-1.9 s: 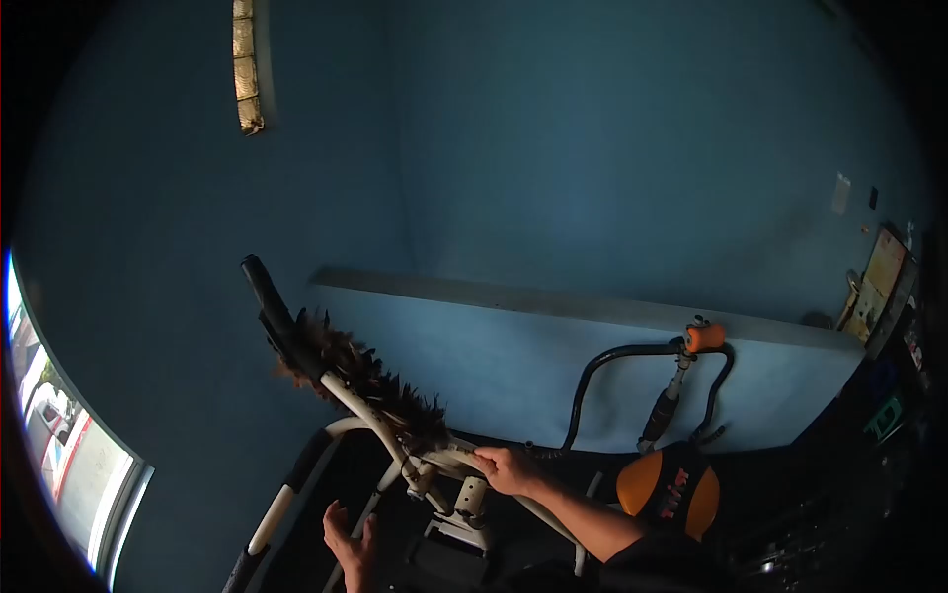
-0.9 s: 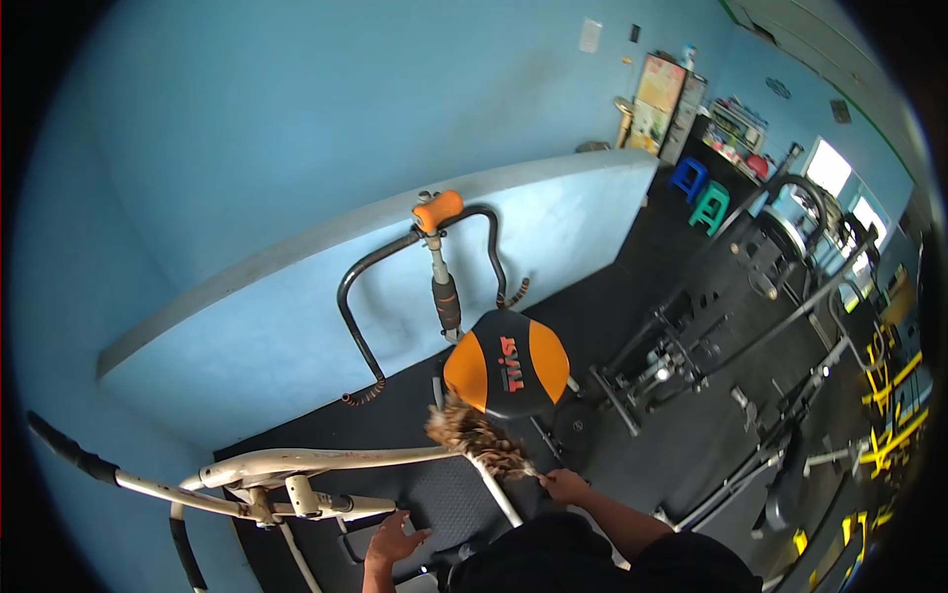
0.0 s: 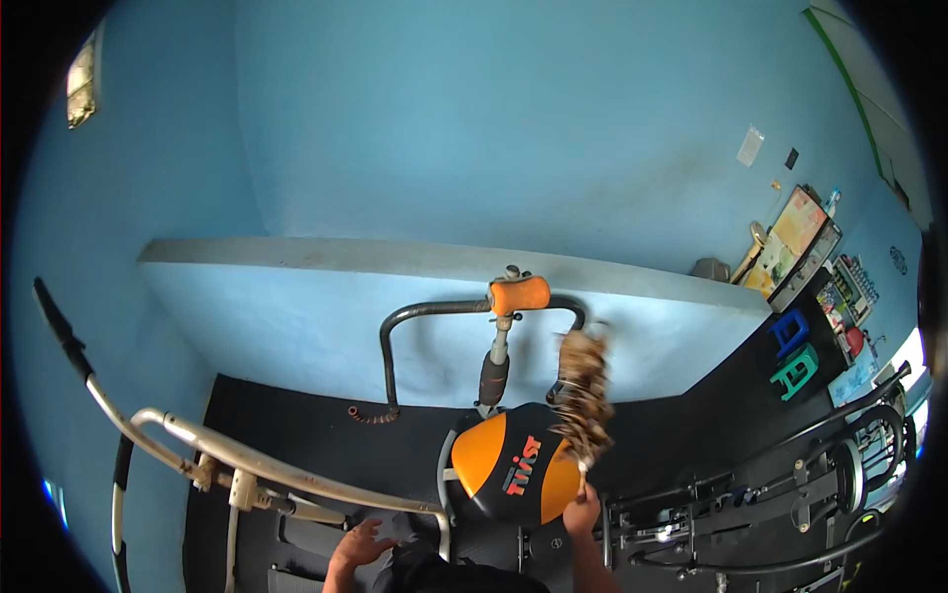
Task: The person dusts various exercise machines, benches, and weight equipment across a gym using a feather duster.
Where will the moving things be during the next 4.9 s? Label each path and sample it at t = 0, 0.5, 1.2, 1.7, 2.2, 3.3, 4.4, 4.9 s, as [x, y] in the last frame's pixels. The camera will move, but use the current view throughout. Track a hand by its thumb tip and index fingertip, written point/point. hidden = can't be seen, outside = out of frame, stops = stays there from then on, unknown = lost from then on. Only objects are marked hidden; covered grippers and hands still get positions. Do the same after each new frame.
brown feather duster: [584, 403] [510, 403] [492, 427] [537, 351] [569, 379] [561, 405] [409, 376] [416, 431]
left hand: [402, 543]/[382, 523] [445, 404]/[438, 380] [460, 428]/[447, 406] [501, 393]/[495, 367] [553, 351]/[565, 322] [555, 324]/[586, 313] [394, 345]/[385, 312] [394, 361]/[389, 328]
right hand: [580, 489]/[582, 481] [481, 474]/[485, 467] [487, 485]/[486, 485] [552, 447]/[554, 437] [534, 436]/[534, 432] [556, 467]/[556, 465] [400, 453]/[400, 455] [414, 482]/[419, 486]

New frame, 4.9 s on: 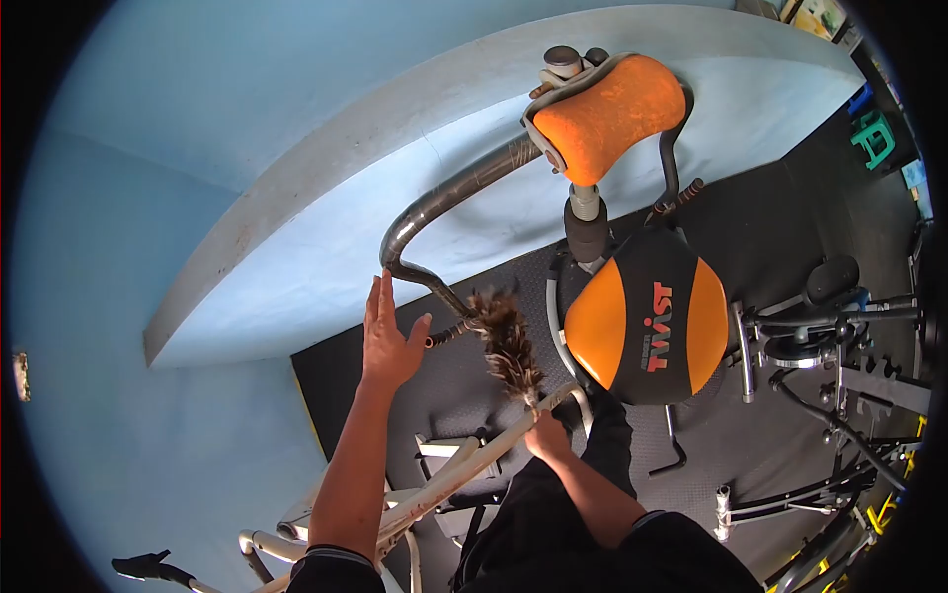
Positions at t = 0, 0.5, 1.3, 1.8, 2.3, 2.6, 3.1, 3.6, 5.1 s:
brown feather duster: [508, 348] [472, 362] [701, 267] [595, 409] [732, 434] [785, 443] [885, 431] [879, 441] [828, 451]
left hand: [422, 319]/[385, 273] [421, 325]/[396, 277] [520, 420]/[507, 389] [540, 433]/[534, 406] [521, 425]/[533, 410] [587, 466]/[585, 450] [753, 478]/[749, 457] [712, 432]/[706, 421] [721, 518]/[715, 500]
right hand: [533, 424]/[540, 423] [508, 425]/[511, 421] [698, 386]/[699, 385] [639, 465]/[637, 463] [700, 514]/[695, 515] [746, 518]/[741, 515] [830, 521]/[830, 518] [826, 540]/[829, 536] [794, 517]/[788, 517]

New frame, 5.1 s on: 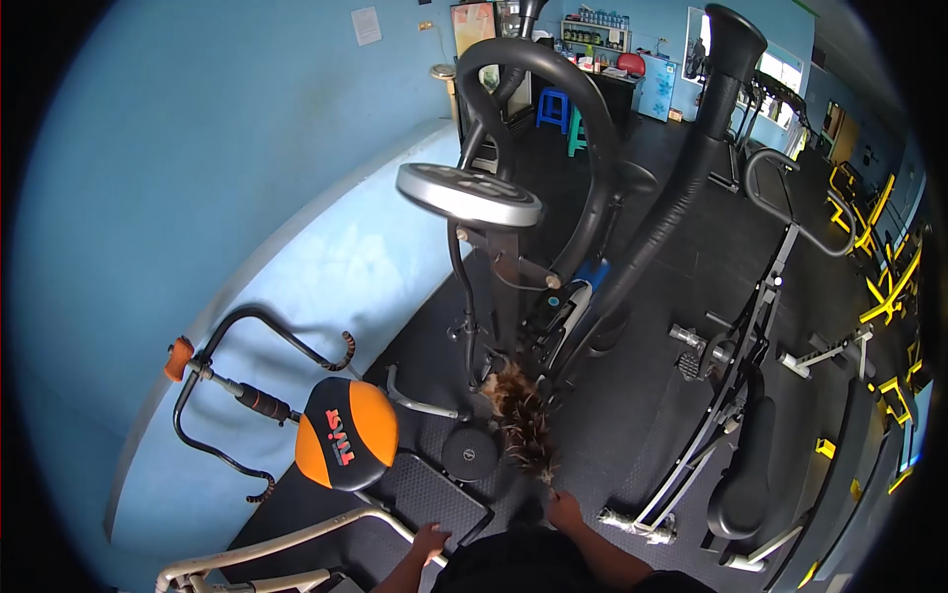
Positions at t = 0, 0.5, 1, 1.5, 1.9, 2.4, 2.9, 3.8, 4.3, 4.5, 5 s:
brown feather duster: [523, 421] [524, 421] [604, 436] [596, 412] [620, 364] [591, 362] [592, 326] [538, 261] [509, 216] [512, 218] [540, 112]
left hand: [451, 538]/[441, 527] [490, 539]/[479, 520] [483, 543]/[470, 527] [494, 534]/[478, 521] [584, 460]/[561, 449] [580, 425]/[549, 419] [607, 388]/[587, 365] [589, 371]/[561, 370] [592, 357]/[562, 354] [598, 311]/[574, 302] [615, 278]/[590, 264]
right hand: [551, 496]/[554, 500] [522, 494]/[517, 502] [606, 519]/[604, 524] [619, 485]/[618, 487] [650, 423]/[650, 428] [653, 410]/[652, 414] [648, 370]/[646, 376] [601, 294]/[602, 297] [593, 265]/[594, 268] [587, 249]/[587, 251] [609, 195]/[605, 192]

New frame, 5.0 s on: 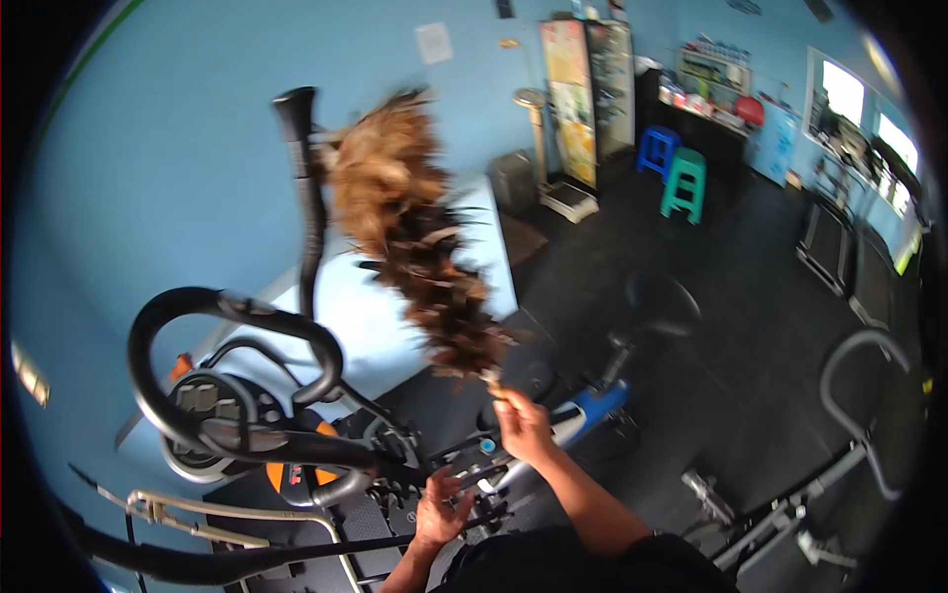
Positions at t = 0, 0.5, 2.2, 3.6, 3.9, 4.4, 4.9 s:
brown feather duster: [421, 252] [582, 442] [537, 497] [613, 421] [635, 407] [604, 434] [565, 476]
left hand: [473, 499]/[448, 471] [478, 514]/[457, 484] [533, 500]/[538, 473] [557, 430]/[559, 409] stops
right hand: [497, 403]/[496, 395] [596, 508]/[595, 514] [510, 515]/[511, 516] [574, 448]/[569, 448] [602, 433]/[597, 435] [577, 455]/[572, 456] [551, 519]/[548, 520]

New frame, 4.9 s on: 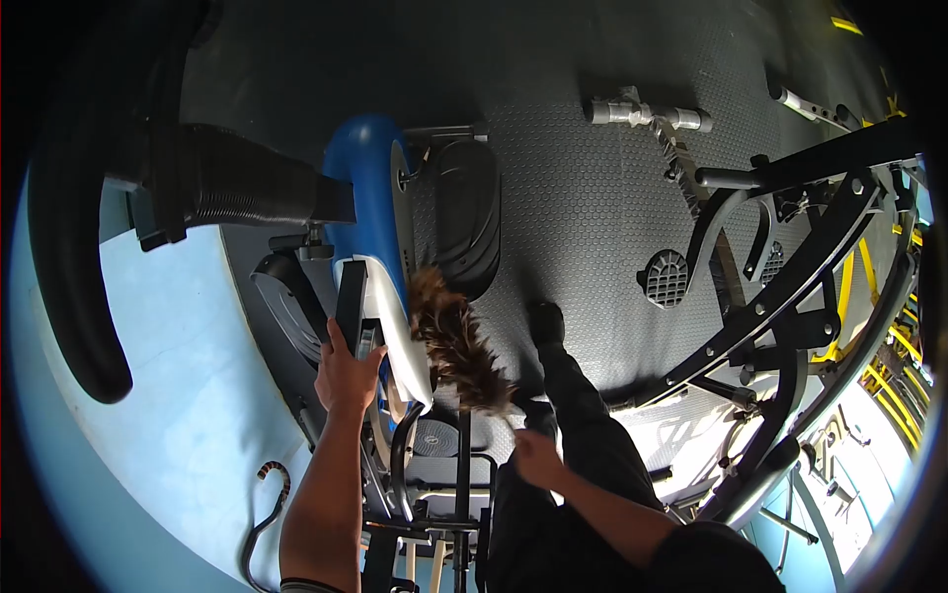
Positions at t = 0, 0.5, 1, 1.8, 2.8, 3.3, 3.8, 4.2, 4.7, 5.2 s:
brown feather duster: [461, 348] [502, 311] [517, 310] [566, 249] [441, 75] [209, 37] [172, 118] [192, 44] [143, 183] [141, 248]
left hand: [382, 352]/[327, 319] [379, 355]/[325, 322] [377, 354]/[324, 322] [375, 353]/[324, 323] [80, 288]/[114, 269] unknown
right hand: [518, 435]/[515, 430] [599, 359]/[599, 354] [633, 348]/[625, 335] [628, 355]/[630, 349] [548, 70]/[561, 76] outside outside outside [120, 98]/[132, 94] [79, 165]/[96, 154]

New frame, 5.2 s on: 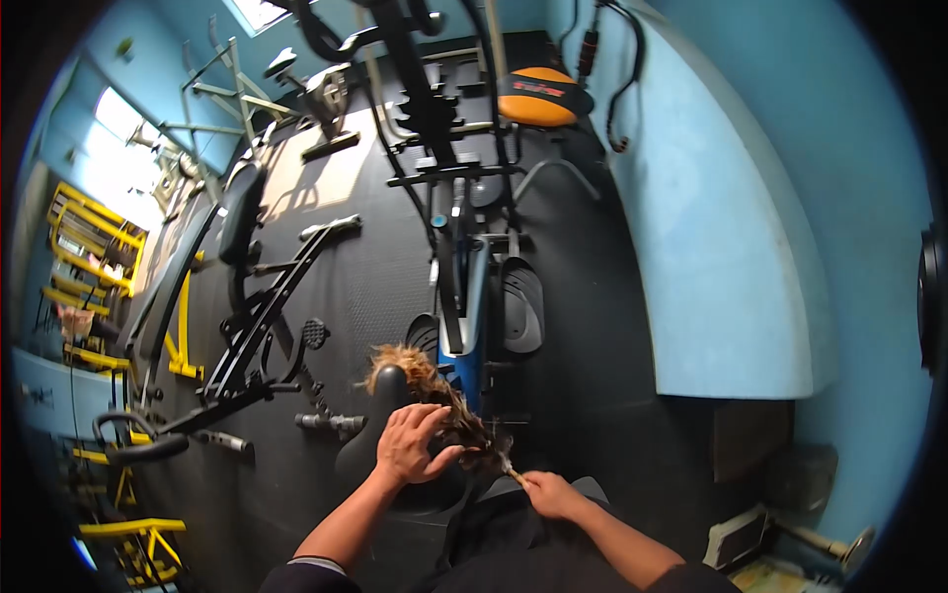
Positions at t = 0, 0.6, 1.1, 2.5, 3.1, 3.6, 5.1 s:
brown feather duster: [447, 409] [516, 362] [500, 262] [481, 379] [495, 423] [508, 406] [540, 311]
left hand: [458, 450]/[446, 411] [505, 339]/[476, 308] [454, 280]/[433, 271] [457, 280]/[435, 267] [479, 337]/[446, 317] [493, 391]/[479, 356] [540, 404]/[517, 386]
right hand: [528, 480]/[524, 478] [554, 425]/[551, 430] [483, 300]/[479, 303] [498, 448]/[497, 443] [493, 485]/[492, 488] [502, 450]/[501, 454] [584, 363]/[582, 365]

